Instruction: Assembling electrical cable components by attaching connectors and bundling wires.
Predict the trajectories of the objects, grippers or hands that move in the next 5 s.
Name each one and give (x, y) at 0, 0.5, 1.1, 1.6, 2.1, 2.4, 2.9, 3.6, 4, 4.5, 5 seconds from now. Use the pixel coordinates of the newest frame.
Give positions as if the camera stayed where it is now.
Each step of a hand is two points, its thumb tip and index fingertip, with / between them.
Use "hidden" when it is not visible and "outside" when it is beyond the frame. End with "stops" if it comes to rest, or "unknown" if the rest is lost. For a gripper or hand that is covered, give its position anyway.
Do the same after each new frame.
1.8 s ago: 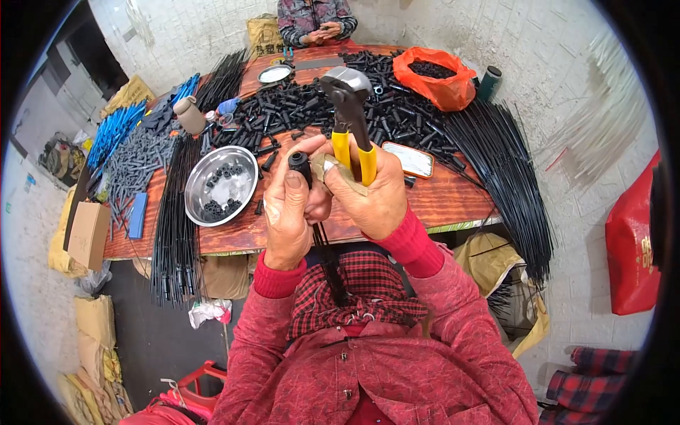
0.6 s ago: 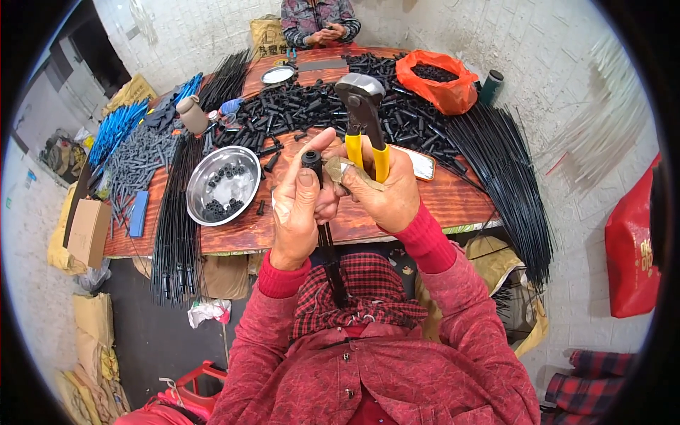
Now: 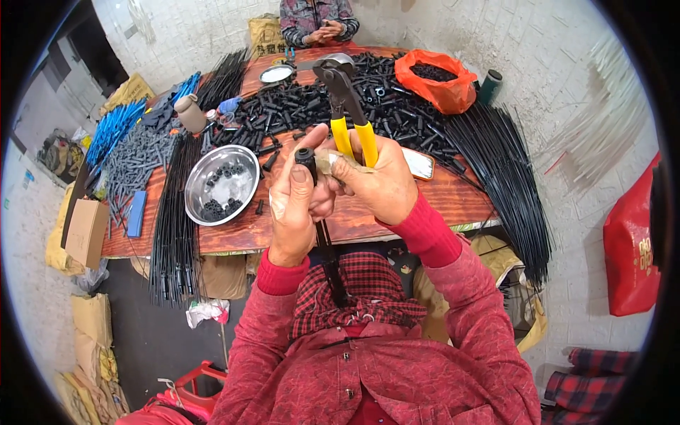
yellow-handled cutting pliers: (346, 109) (351, 123) (361, 174) (363, 172) (362, 169) (362, 176) (371, 174) (358, 167) (366, 161) (361, 176) (387, 203)
black rod bundle with round connector cap: (322, 232) (314, 232) (318, 231) (318, 231) (318, 235) (319, 236) (322, 235) (309, 232) (315, 231) (318, 236) (297, 195)
left hand: (297, 162)/(319, 134) (281, 163)/(311, 131) (287, 163)/(321, 133) (291, 163)/(325, 143) (303, 162)/(325, 143) (299, 166)/(324, 146) (302, 167)/(327, 145) (278, 159)/(307, 135) (292, 169)/(327, 148) (298, 172)/(319, 140) (310, 250)/(308, 230)
right hand: (324, 156)/(318, 148) (353, 155)/(335, 151) (374, 196)/(353, 177) (383, 192)/(364, 177) (400, 181)/(377, 166) (380, 193)/(363, 189) (385, 191)/(369, 191) (372, 182)/(367, 179) (402, 173)/(384, 169) (377, 194)/(372, 189) (401, 211)/(398, 193)

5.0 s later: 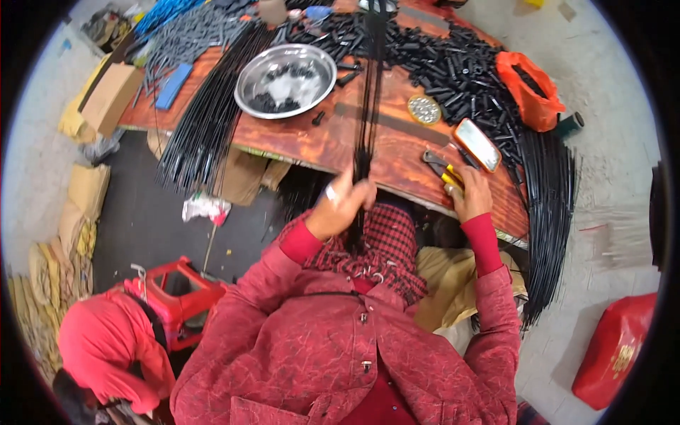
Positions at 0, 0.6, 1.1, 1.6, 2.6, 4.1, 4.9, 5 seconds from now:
black rod bundle with round connector cap: (368, 122) (256, 250) hidden hidden hidden hidden hidden hidden
loose bunch of thin black hinged rods: hidden hidden hidden hidden (525, 214) (591, 178) (519, 121) (521, 122)
left hand: (358, 184)/(363, 163) (242, 279)/(248, 279) (288, 204)/(273, 191) (289, 209)/(291, 205) (317, 211)/(320, 199) (390, 242)/(399, 235) (416, 223)/(431, 228) (416, 217)/(427, 220)
right hand: (451, 186)/(456, 168) (456, 185)/(458, 170) (459, 186)/(462, 171) (501, 205)/(508, 197) (520, 228)/(524, 228) (628, 129)/(615, 125) (560, 51)/(553, 52) (563, 56)/(556, 57)

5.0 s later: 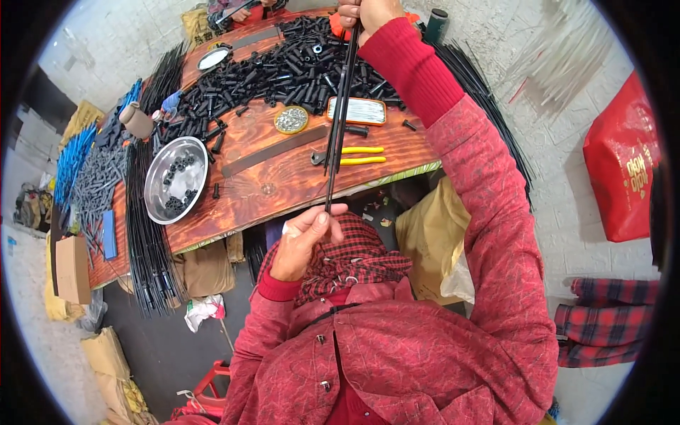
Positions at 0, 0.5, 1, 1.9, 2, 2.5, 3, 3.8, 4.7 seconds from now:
loose bunch of thin black hinged rods: (348, 69) (380, 41) (470, 27) (343, 128) (357, 122) (363, 108) (326, 121) (331, 112) (309, 139)
left hand: (325, 215)/(341, 209) (276, 213)/(285, 205) (189, 242)/(193, 232) (161, 158)/(154, 137) (165, 164)/(148, 142) (265, 217)/(272, 209) (314, 149)/(321, 134) (288, 138)/(306, 132) (295, 149)/(305, 150)
right hand: outside outside outside (377, 155)/(369, 165) (377, 151)/(370, 156) (377, 131)/(364, 119) (340, 142)/(335, 132) (336, 118)/(332, 133) (322, 145)/(316, 151)

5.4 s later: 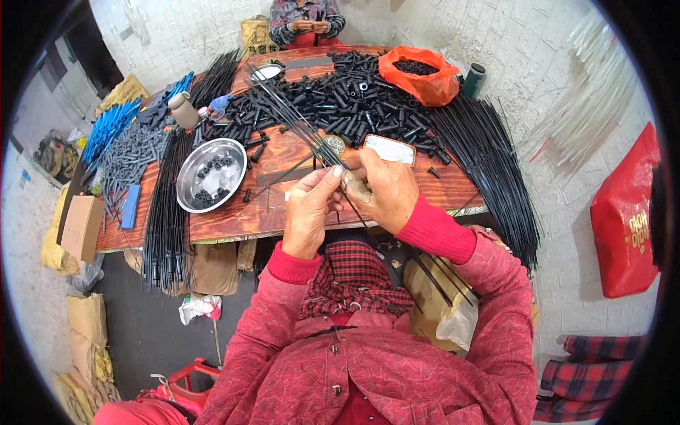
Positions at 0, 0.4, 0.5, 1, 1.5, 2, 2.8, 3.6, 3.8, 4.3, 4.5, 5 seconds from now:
loose bunch of thin black hinged rods: (338, 165) (337, 158) (338, 160) (342, 168) (336, 162) (320, 163) (319, 166) (334, 161) (334, 162) (338, 163) (330, 165) (316, 173)
left hand: (336, 169)/(343, 174) (326, 162)/(337, 169) (328, 164)/(337, 171) (338, 170)/(343, 175) (330, 154)/(337, 163) (310, 143)/(317, 154) (312, 153)/(318, 161) (323, 151)/(327, 158) (322, 154)/(326, 163) (331, 161)/(333, 170) (337, 164)/(349, 177) (313, 162)/(324, 171)
right hand: (351, 179)/(355, 159) (349, 173)/(356, 165) (348, 178)/(354, 171) (353, 187)/(360, 176) (365, 177)/(372, 164) (391, 181)/(398, 167) (426, 150)/(414, 149) (355, 171)/(346, 166) (354, 171)/(346, 169) (356, 174)/(349, 165) (349, 176)/(338, 163) (321, 191)/(328, 188)

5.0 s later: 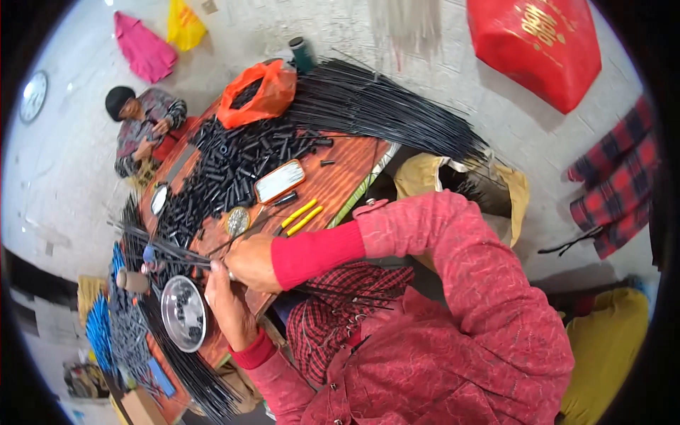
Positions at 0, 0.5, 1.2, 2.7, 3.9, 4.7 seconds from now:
loose bunch of thin black hinged rods: (225, 267) (218, 289) (207, 284) (240, 251) (265, 273) (238, 260)
left hand: (214, 264)/(229, 261) (170, 287)/(179, 285) (177, 270)/(191, 253) (226, 286)/(188, 268) (282, 289)/(284, 285) (226, 250)/(220, 238)
right hand: (241, 275)/(246, 266) (322, 170)/(328, 169) (378, 92)/(384, 94) (253, 262)/(256, 262) (257, 278)/(261, 294) (237, 274)/(240, 279)

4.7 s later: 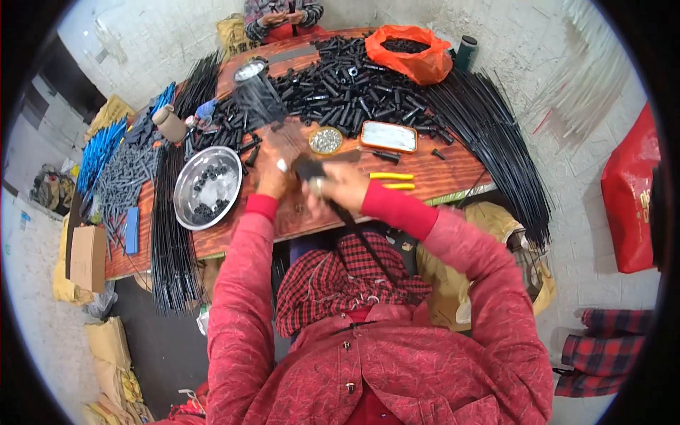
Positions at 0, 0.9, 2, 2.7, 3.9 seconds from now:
loose bunch of thin black hinged rods: (310, 175) (268, 180) (296, 239) (309, 218) (300, 201)
left hand: (297, 158)/(302, 144) (292, 162)/(296, 161) (325, 237)/(333, 198) (330, 227)/(332, 203) (306, 208)/(311, 189)
right hand: (309, 189)/(305, 196) (332, 237)/(329, 245) (328, 248)/(322, 242) (312, 233)/(310, 203) (297, 227)/(288, 196)

